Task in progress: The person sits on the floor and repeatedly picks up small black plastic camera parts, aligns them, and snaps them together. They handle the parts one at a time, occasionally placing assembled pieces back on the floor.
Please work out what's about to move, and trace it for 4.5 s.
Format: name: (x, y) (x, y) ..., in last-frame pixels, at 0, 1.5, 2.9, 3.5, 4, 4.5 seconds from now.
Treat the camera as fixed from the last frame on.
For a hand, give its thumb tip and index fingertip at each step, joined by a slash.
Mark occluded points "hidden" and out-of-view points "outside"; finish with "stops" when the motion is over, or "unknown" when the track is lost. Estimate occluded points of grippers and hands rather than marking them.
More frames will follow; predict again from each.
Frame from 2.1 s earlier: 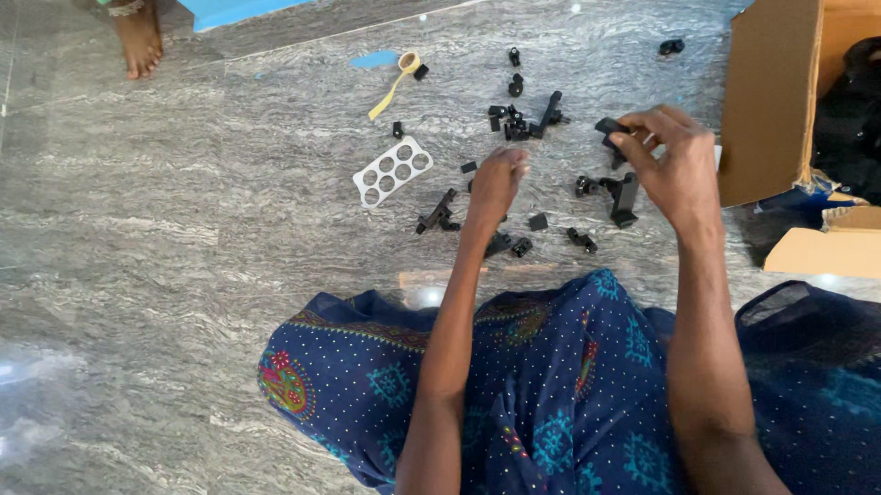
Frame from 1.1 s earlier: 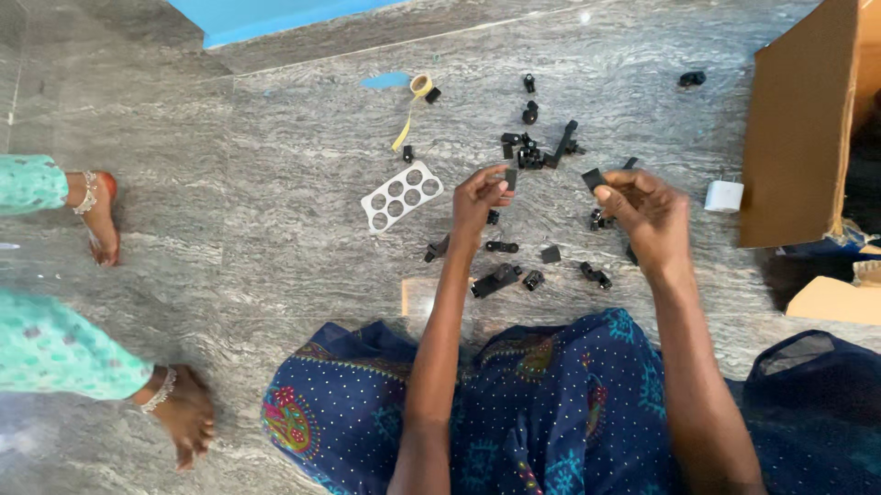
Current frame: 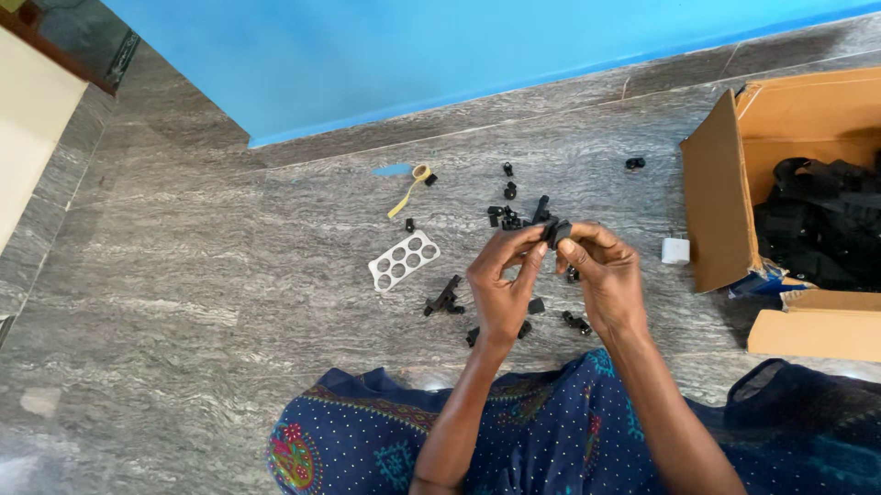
stack of black square pads: (562, 232) (569, 268) (646, 224) (626, 230) (588, 233) (569, 231)
black square pad: (549, 230) (561, 269) hidden hidden hidden hidden
black square pad: (535, 305) (535, 305) (535, 305) (536, 267) (536, 217) (550, 234)
left hand: (544, 247)/(541, 227) (574, 295)/(578, 245) (543, 284)/(543, 277) (543, 305)/(543, 300) (537, 232)/(529, 212) (551, 250)/(550, 220)
right hand: (562, 246)/(563, 233) (577, 272)/(560, 255) (639, 237)/(645, 226) (616, 247)/(622, 233) (578, 251)/(586, 245) (561, 252)/(567, 246)

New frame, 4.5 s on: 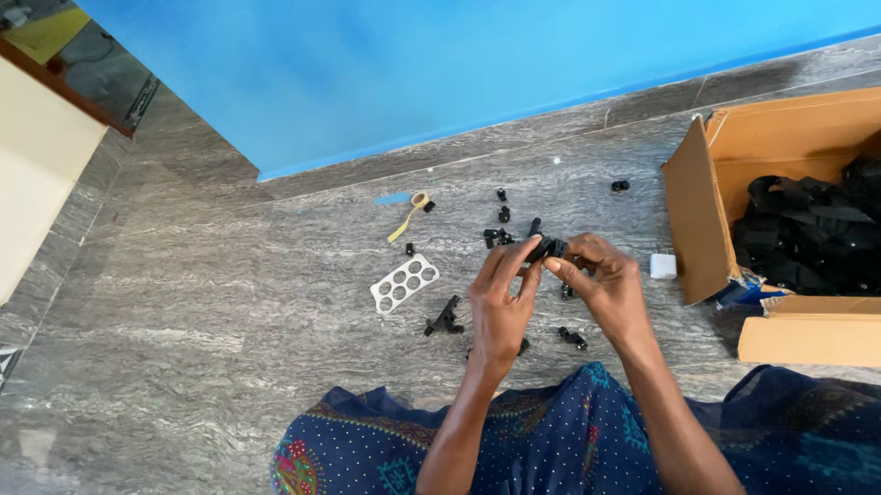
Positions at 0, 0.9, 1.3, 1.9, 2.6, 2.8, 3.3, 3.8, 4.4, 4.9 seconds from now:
stack of black square pads: (557, 249) (552, 251) (552, 270) (554, 279) (557, 285) (556, 287) (559, 284) (560, 286) (554, 280) (555, 269)
black square pad: (538, 250) (518, 260) (537, 271) (545, 282) hidden hidden hidden hidden hidden hidden
left hand: (541, 266)/(538, 238) (528, 279)/(519, 242) (544, 296)/(539, 255) (550, 308)/(549, 269) (558, 307)/(563, 267) (561, 306)/(563, 270) (565, 305)/(566, 272) (568, 313)/(562, 268) (566, 304)/(553, 260) (563, 291)/(556, 246)
right hand: (550, 268)/(556, 263) (547, 268)/(548, 262) (554, 282)/(551, 281) (557, 294)/(551, 283) (560, 293)/(550, 282) (560, 298)/(548, 281) (561, 299)/(554, 286) (580, 275)/(558, 274) (567, 273)/(551, 269) (560, 267)/(555, 264)

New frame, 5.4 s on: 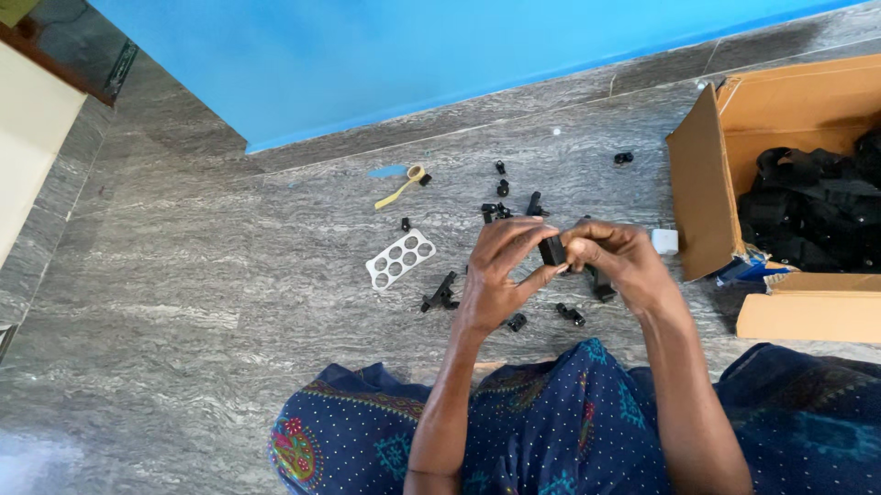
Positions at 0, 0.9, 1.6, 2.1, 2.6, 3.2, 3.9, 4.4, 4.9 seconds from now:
stack of black square pads: (552, 250) (562, 256) (593, 234) (593, 226) (592, 228) (581, 235) stops
black square pad: hidden hidden hidden hidden (529, 230) (556, 240) (570, 239) stops
left hand: (562, 272)/(556, 231) (570, 277)/(567, 234) (490, 283)/(496, 278) (493, 281)/(492, 279) (520, 236)/(532, 217) (560, 258)/(549, 229) (571, 259)/(563, 233) (548, 248)/(548, 232) (557, 252)/(552, 226)
right hand: (571, 247)/(564, 243) (573, 259)/(556, 250) (589, 240)/(581, 237) (598, 233)/(585, 229) (592, 238)/(579, 232) (582, 251)/(567, 235) (582, 251)/(561, 237) (582, 247)/(561, 239) (580, 251)/(559, 248)

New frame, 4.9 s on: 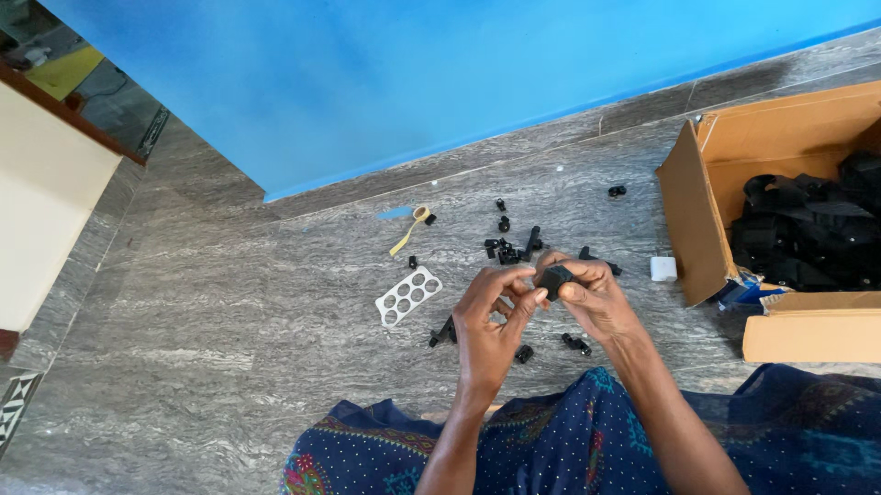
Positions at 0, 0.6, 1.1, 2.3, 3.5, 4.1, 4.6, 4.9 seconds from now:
stack of black square pads: (560, 278) (556, 279) (550, 292) (548, 295) (665, 218) (615, 230) (535, 296) (540, 301)
left hand: (541, 295)/(535, 271) (545, 303)/(550, 270) (558, 327)/(554, 270) (557, 318)/(555, 275) (634, 373)/(602, 351) (661, 392)/(632, 374) (571, 453)/(537, 460) (542, 444)/(517, 446)
right hand: (565, 293)/(546, 289) (557, 292)/(542, 285) (552, 301)/(538, 281) (556, 299)/(541, 292) (644, 235)/(658, 227) (598, 247)/(617, 249) (525, 319)/(543, 300) (531, 323)/(542, 299)

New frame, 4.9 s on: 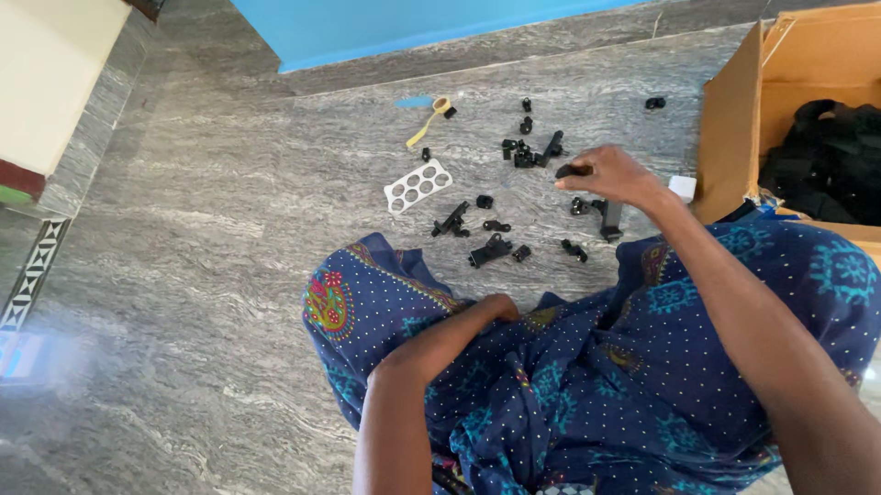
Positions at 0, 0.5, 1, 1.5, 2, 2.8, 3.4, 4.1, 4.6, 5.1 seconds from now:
stack of black square pads: (573, 172) (546, 248) (526, 304) (517, 293) (572, 189) (607, 199) (595, 214) (599, 201) stops
black square pad: (507, 154) (507, 154) (507, 154) (517, 161) (529, 169) (591, 177) (589, 192) (591, 208) stops
left hand: (541, 322)/(517, 324) (536, 318)/(520, 317) (508, 151)/(508, 151) (512, 158)/(501, 148) (535, 170)/(535, 155) (583, 190)/(598, 155) (585, 201)/(596, 168) (592, 201)/(601, 168) (595, 201)/(603, 174) (588, 204)/(594, 176)
right hand: (560, 190)/(574, 175) (534, 320)/(540, 310) (527, 314)/(531, 304) (515, 304)/(514, 297) (566, 193)/(559, 201) (600, 206)/(591, 200) (588, 219)/(580, 215) (604, 219)/(584, 216) (594, 221)/(584, 218) (597, 215)/(583, 215)

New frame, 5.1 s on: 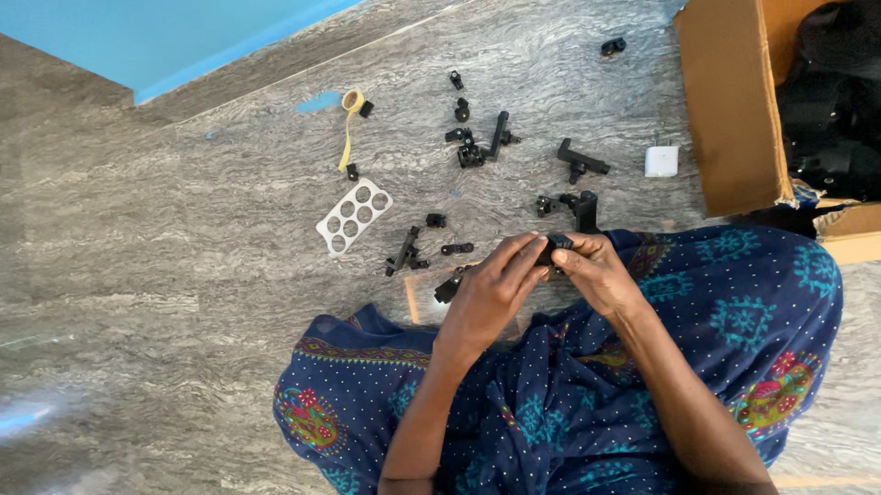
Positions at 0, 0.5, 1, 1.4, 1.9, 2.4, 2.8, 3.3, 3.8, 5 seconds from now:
stack of black square pads: (559, 247) (558, 252) (564, 248) (557, 254) (544, 272) (541, 261) (538, 245) (544, 212) (544, 206) (553, 208)
black square pad: (366, 109) (366, 109) (366, 109) (366, 109) (366, 109) (366, 109) (366, 109) (366, 109) (355, 86) (469, 200)
left hand: (546, 275)/(544, 240) (548, 277)/(548, 238) (546, 277)/(555, 244) (551, 283)/(559, 239) (545, 291)/(554, 251) (540, 284)/(547, 237) (538, 278)/(539, 220) (413, 139)/(380, 116) (394, 96)/(366, 76) (460, 196)/(464, 183)
right hand: (560, 253)/(543, 250) (561, 256)/(543, 251) (559, 261)/(543, 253) (548, 265)/(536, 256) (559, 268)/(543, 264) (561, 255)/(538, 257) (538, 244)/(527, 237) (537, 223)/(527, 221) (539, 216)/(533, 214) (549, 218)/(535, 218)

